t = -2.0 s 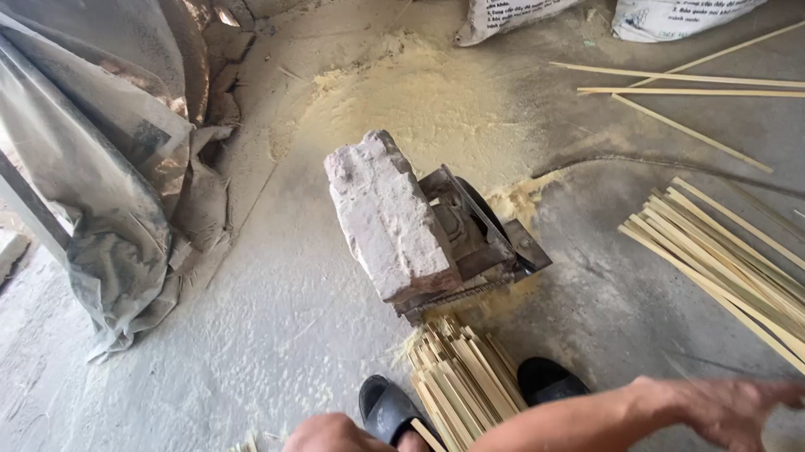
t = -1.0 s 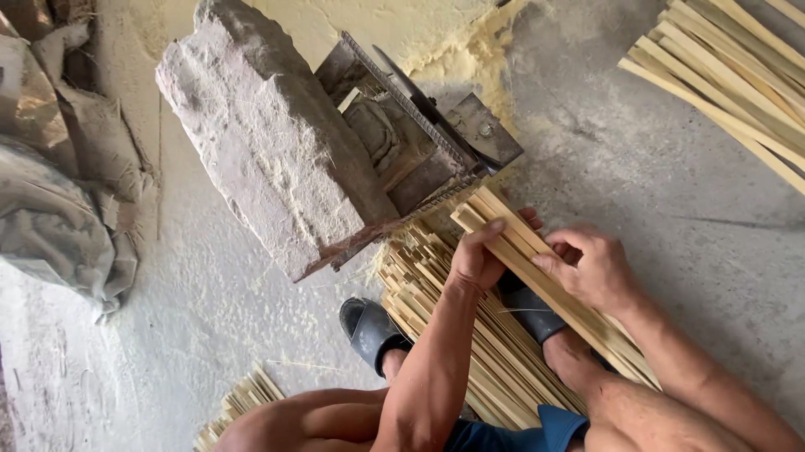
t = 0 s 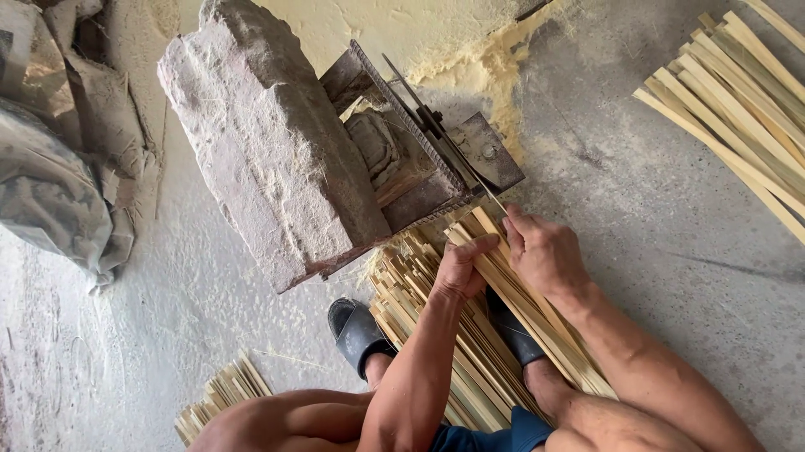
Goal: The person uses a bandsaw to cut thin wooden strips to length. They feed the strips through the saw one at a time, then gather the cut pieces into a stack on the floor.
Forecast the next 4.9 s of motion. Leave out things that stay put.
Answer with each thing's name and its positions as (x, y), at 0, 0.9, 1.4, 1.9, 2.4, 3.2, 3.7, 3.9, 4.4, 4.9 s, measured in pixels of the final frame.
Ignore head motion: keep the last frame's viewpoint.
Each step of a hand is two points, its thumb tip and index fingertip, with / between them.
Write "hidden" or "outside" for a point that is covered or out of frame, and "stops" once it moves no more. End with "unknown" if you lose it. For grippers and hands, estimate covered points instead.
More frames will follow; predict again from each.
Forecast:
bundle of thin wooden strips: (531, 305) (528, 310) (538, 310) (532, 310) (536, 311) (534, 311) (543, 315) (546, 317) (545, 322) (537, 316)
thin wooden strip: (547, 254) (671, 338) stops
thin wooden strip: hidden hidden hidden (587, 301) (573, 283) (677, 304) stops
thin wooden strip: hidden hidden hidden hidden hidden (560, 272) hidden hidden hidden outside
right hand: (506, 224)/(507, 219) (511, 229)/(511, 216) (545, 297)/(557, 265) (552, 270)/(550, 243) (542, 255)/(540, 238) (521, 236)/(520, 226) (566, 287)/(569, 265) (561, 289)/(566, 275) (561, 270)/(559, 257) (537, 251)/(533, 247)

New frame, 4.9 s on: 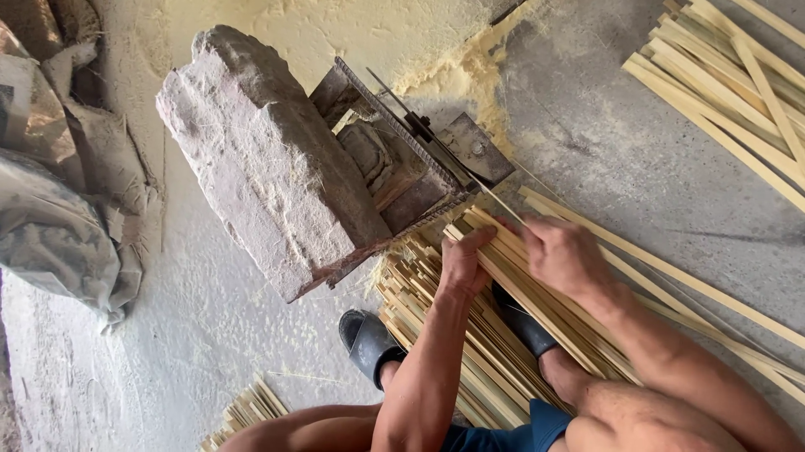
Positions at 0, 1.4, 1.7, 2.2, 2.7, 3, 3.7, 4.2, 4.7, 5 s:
right hand: (534, 237)/(529, 235) (514, 227)/(510, 217) (551, 248)/(551, 231) (525, 233)/(523, 217) (562, 261)/(563, 247) (527, 233)/(524, 218) (538, 240)/(533, 226) (559, 276)/(568, 248) (566, 264)/(566, 255) (536, 242)/(534, 228)

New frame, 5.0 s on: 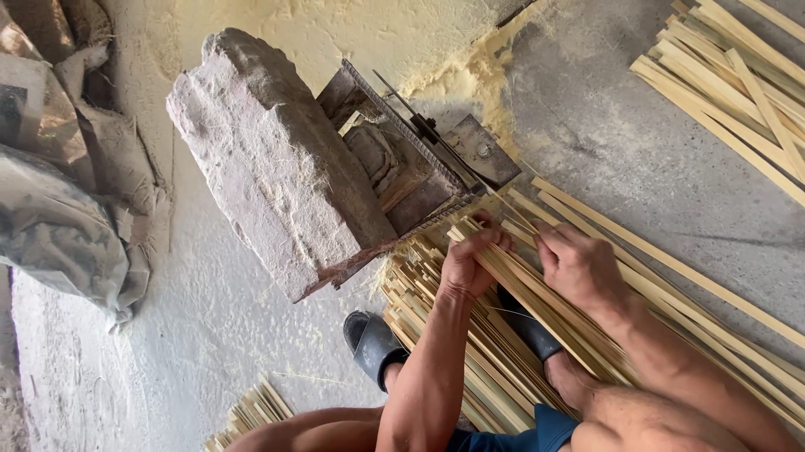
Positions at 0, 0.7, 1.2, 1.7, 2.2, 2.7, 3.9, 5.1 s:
left hand: (489, 236)/(488, 219) (504, 226)/(507, 224) (466, 240)/(479, 237) (499, 236)/(498, 215) (497, 225)/(496, 217) (496, 226)/(497, 222) (495, 227)/(496, 219) (491, 218)/(497, 217)
right hand: (541, 242)/(538, 228) (568, 275)/(573, 261) (575, 258)/(571, 243) (522, 233)/(519, 216) (548, 266)/(548, 250) (528, 229)/(526, 214) (554, 270)/(559, 255) (547, 242)/(550, 249)

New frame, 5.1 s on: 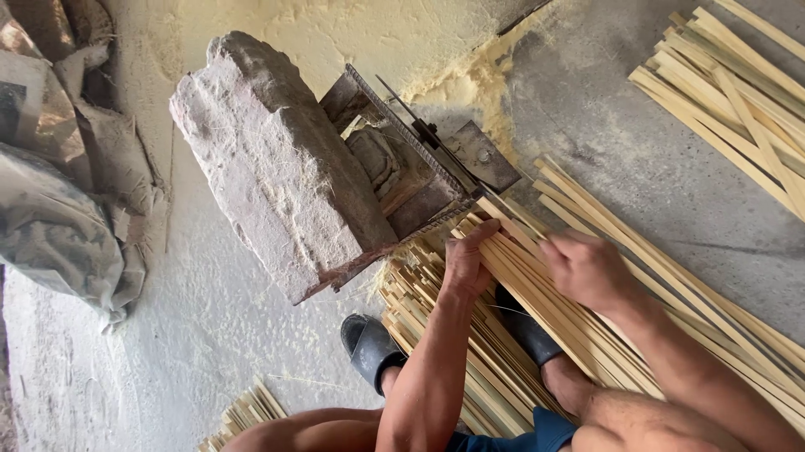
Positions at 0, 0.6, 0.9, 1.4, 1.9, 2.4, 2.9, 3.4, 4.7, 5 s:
right hand: (546, 248)/(549, 256) (573, 258)/(571, 257) (513, 228)/(512, 223) (562, 260)/(572, 241) (524, 238)/(523, 217) (568, 263)/(568, 238) (522, 234)/(520, 218) (557, 274)/(559, 263) (544, 254)/(540, 234) (518, 231)/(517, 223)

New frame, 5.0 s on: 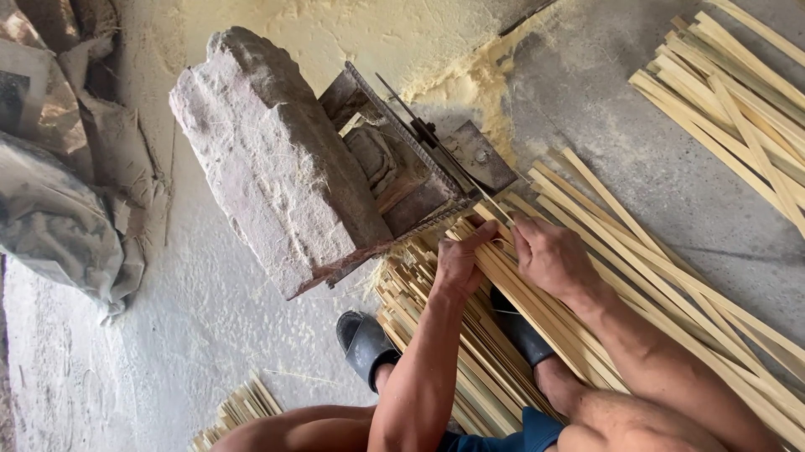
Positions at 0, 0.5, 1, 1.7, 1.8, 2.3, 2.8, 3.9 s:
right hand: (513, 233)/(512, 224) (545, 265)/(544, 250) (539, 245)/(538, 230) (522, 242)/(525, 246) (543, 253)/(547, 250) (521, 244)/(520, 225) (545, 267)/(546, 245) (528, 245)/(527, 231)

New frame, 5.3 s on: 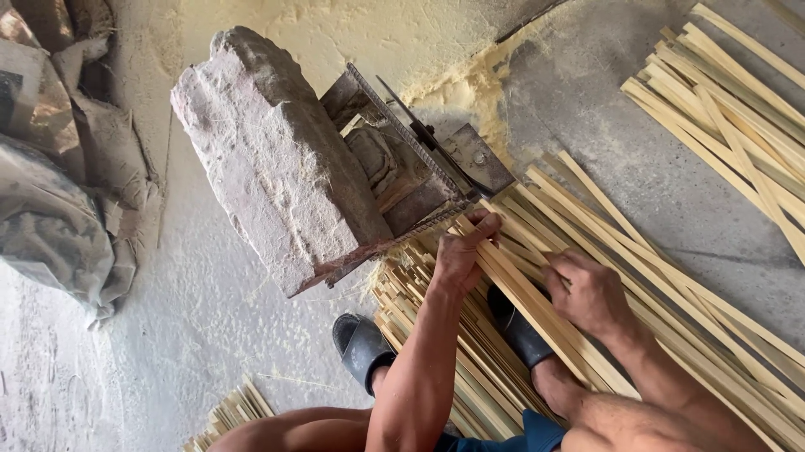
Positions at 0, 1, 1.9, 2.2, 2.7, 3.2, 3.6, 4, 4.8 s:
left hand: (493, 220)/(491, 216) (495, 239)/(496, 214) (480, 221)/(489, 219) (480, 217)/(487, 213) (482, 217)/(484, 218) (493, 236)/(493, 217) (494, 219)/(491, 216) stops
right hand: (544, 267)/(545, 253) (524, 239)/(521, 227) (537, 271)/(539, 246) (532, 250)/(528, 230) (537, 250)/(538, 237) (520, 237)/(518, 224) (549, 276)/(552, 249) (545, 274)/(546, 264) (551, 257)/(549, 238)

